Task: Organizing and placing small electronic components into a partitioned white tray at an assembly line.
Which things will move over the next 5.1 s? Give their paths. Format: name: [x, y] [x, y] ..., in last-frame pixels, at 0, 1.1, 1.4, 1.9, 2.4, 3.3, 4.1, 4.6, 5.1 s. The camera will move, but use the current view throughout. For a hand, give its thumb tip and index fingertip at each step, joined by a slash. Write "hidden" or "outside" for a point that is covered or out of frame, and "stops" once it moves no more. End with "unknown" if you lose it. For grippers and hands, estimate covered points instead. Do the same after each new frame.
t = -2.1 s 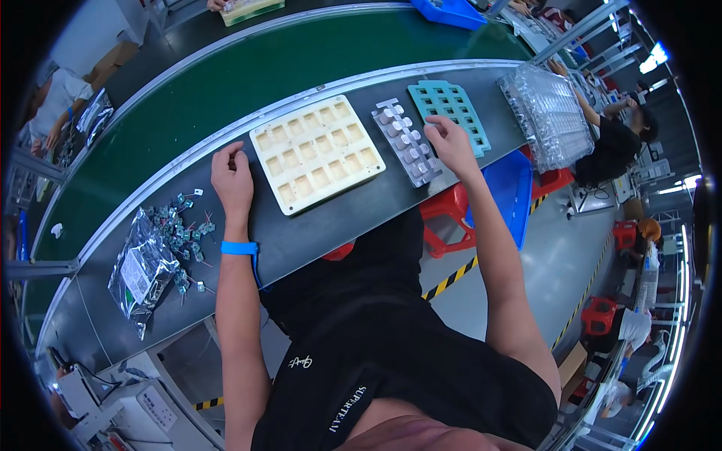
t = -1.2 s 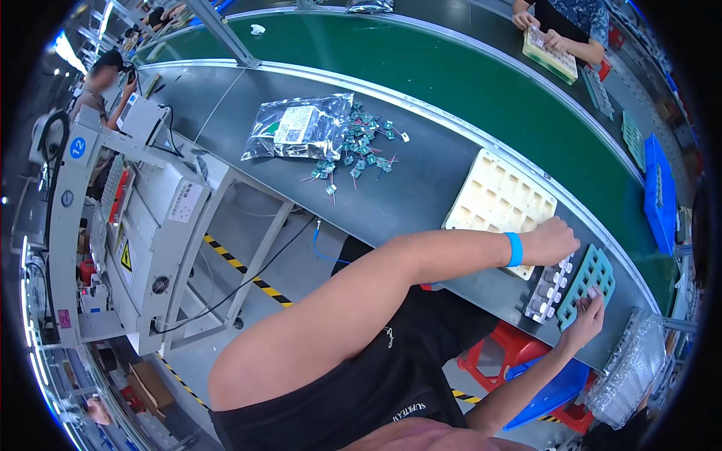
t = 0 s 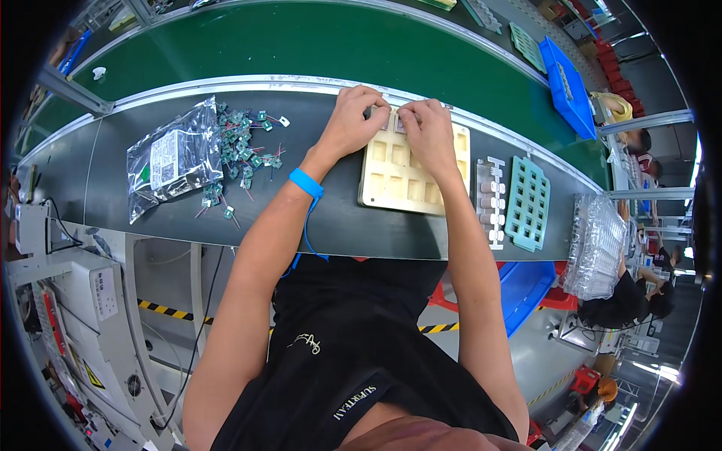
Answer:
small mauve plastic component: hidden hidden hidden hidden [526, 173] [432, 132] stops
left hand: [380, 111]/[385, 108] [382, 129]/[384, 112] [382, 131]/[383, 112] [483, 184]/[484, 175] [491, 189]/[484, 178] [420, 122]/[417, 119] [418, 119]/[416, 116] [434, 142]/[433, 130] [434, 139]/[431, 131]
right hand: [406, 112]/[405, 111] [454, 156]/[456, 151] [468, 161]/[468, 155] [499, 182]/[497, 181] [535, 175]/[528, 167] [437, 123]/[436, 121] [502, 202]/[499, 200] [499, 205]/[498, 201] [513, 200]/[510, 203]

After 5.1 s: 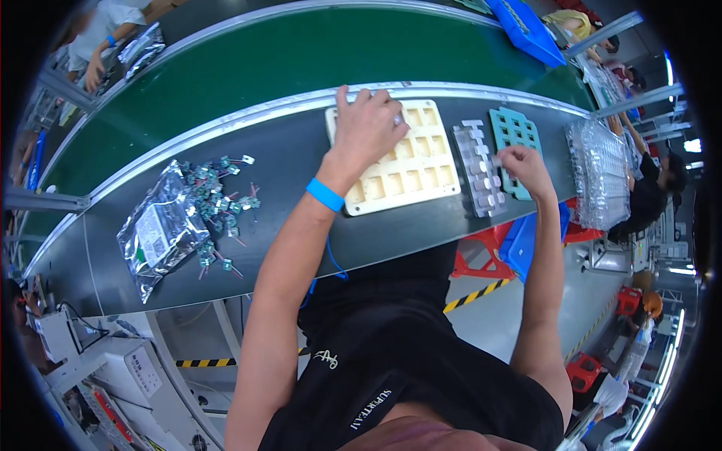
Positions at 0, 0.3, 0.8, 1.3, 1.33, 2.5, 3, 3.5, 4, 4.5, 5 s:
small mauve plastic component: [498, 160] [452, 112] [409, 114] [416, 118] stops
small mauve plastic component: hidden hidden hidden [484, 167] [482, 167] [431, 118] stops
small mauve plastic component: hidden hidden hidden hidden hidden hidden hidden [481, 186] [436, 140] [433, 135] [438, 143]
left hand: [401, 123]/[395, 116] [398, 121]/[391, 115] [401, 122]/[396, 109] [409, 126]/[407, 109] [409, 126]/[406, 109] [408, 130]/[407, 114] [405, 124]/[405, 108] [408, 126]/[407, 110] [379, 110]/[381, 98] [353, 111]/[357, 95] [347, 112]/[351, 95]
right hand: [502, 156]/[499, 160] [457, 110]/[453, 96] [416, 109]/[413, 106] [486, 167]/[489, 162] [486, 166]/[491, 159] [424, 116]/[428, 111] [497, 164]/[493, 152] [481, 186]/[481, 179] [434, 135]/[442, 133] [431, 129]/[434, 127] [496, 196]/[496, 183]

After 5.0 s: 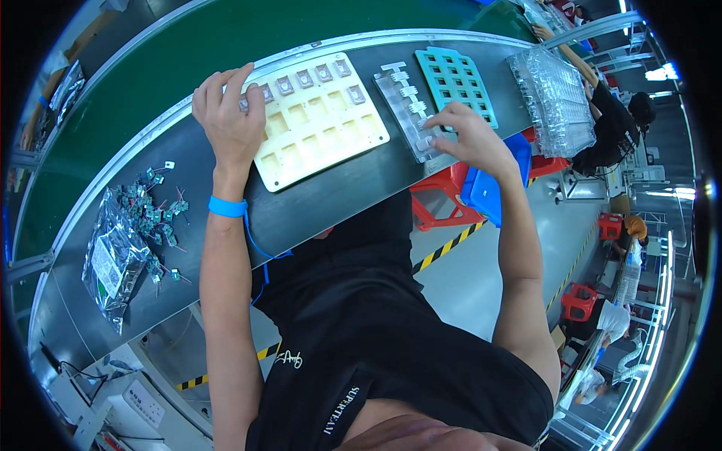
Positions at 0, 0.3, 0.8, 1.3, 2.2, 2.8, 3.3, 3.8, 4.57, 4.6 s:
small mauve plastic component: hidden hidden [425, 147] [376, 124] stops
small mauve plastic component: hidden hidden hidden hidden hidden hidden [440, 114] [441, 90] [332, 86] [332, 87]
left hand: [252, 88]/[252, 69] [254, 88]/[255, 70] [253, 88]/[256, 70] [250, 90]/[253, 71] [251, 91]/[252, 70] [249, 88]/[249, 66] [247, 89]/[246, 66] [252, 90]/[252, 68] [340, 98]/[331, 83] [338, 98]/[327, 84]
right hand: [438, 137]/[434, 123] [434, 147]/[430, 137] [436, 150]/[425, 142] [389, 119]/[387, 111] [366, 112]/[368, 110] [367, 109]/[370, 108] [439, 109]/[444, 105] [447, 92]/[441, 81] [341, 86]/[344, 79] [339, 84]/[344, 76]

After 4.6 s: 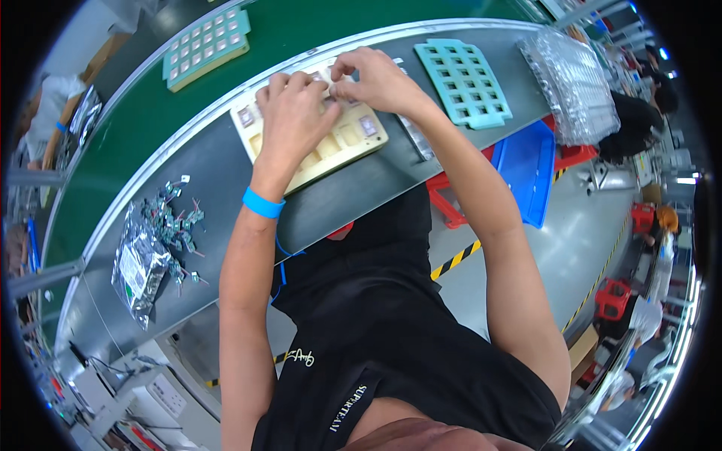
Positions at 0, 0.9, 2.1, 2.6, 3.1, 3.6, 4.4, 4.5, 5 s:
small mauve plastic component: hidden [443, 130] [457, 104] [310, 115] [314, 112] stops
left hand: [335, 103]/[324, 91] [339, 112]/[330, 95] [306, 111]/[303, 97] [239, 126]/[242, 117] [241, 127]/[243, 117] [237, 128]/[239, 120] [245, 126]/[247, 118] [242, 129]/[245, 119] [239, 130]/[242, 117]
right hand: [336, 89]/[342, 80] [446, 128]/[446, 126] [463, 98]/[459, 94] [318, 106]/[309, 99] [326, 107]/[319, 95] [326, 117]/[318, 99] [351, 105]/[342, 91] [353, 106]/[344, 91] [331, 119]/[322, 101]

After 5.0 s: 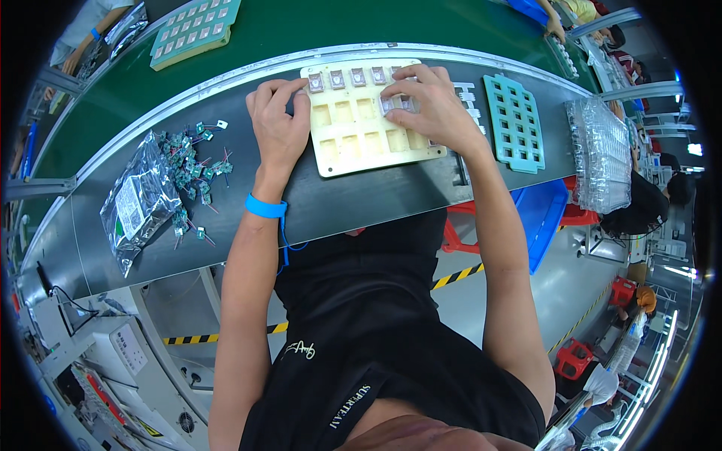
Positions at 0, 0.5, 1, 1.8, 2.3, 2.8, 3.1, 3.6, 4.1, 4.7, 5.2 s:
clear plastic strip tray: [466, 116] [466, 116] [466, 116] [466, 116] [465, 128] [555, 113] [557, 118] [562, 124] stops
left hand: [298, 94]/[305, 82] [297, 94]/[304, 83] [291, 93]/[295, 79] [290, 92]/[295, 79] [293, 94]/[298, 83] [292, 97]/[292, 92] [291, 93]/[295, 86] [301, 89]/[307, 84] [290, 91]/[285, 77] [294, 90]/[291, 74] [294, 91]/[292, 76]
right hand: [394, 115]/[389, 95] [428, 112]/[423, 91] [425, 112]/[421, 92] [426, 79]/[422, 53] [466, 139]/[477, 112] [548, 123]/[557, 112] [560, 119]/[566, 109] [541, 120]/[545, 112] [560, 118]/[557, 110] unknown

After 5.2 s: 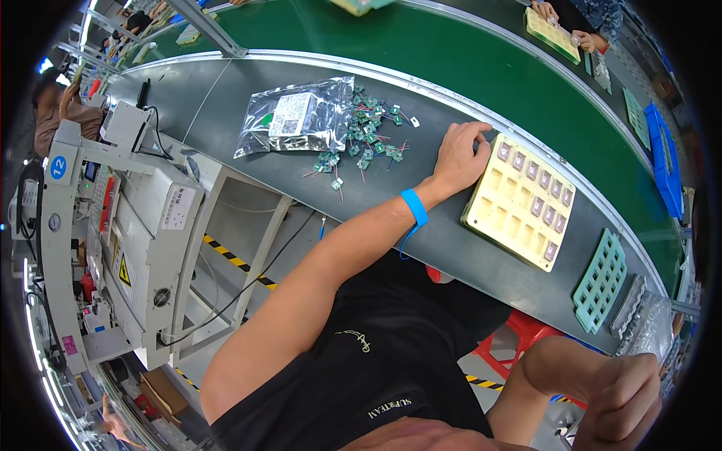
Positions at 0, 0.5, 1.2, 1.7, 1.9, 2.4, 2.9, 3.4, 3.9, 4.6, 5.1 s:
left hand: [482, 144]/[487, 131] [484, 145]/[489, 131] [487, 145]/[491, 133] [468, 134]/[475, 127] [477, 116]/[484, 113] [480, 115]/[492, 119] [488, 124]/[498, 130] [483, 119]/[494, 127] [492, 125]/[500, 134] [491, 126]/[500, 136] [505, 135]/[511, 140]
right hand: outside outside [649, 302]/[637, 300] [587, 194]/[583, 195] [584, 194]/[581, 192] [577, 194]/[575, 186] [577, 198]/[573, 190] [577, 196]/[574, 189] [578, 199]/[574, 191] [578, 199]/[574, 191] [584, 205]/[581, 197]

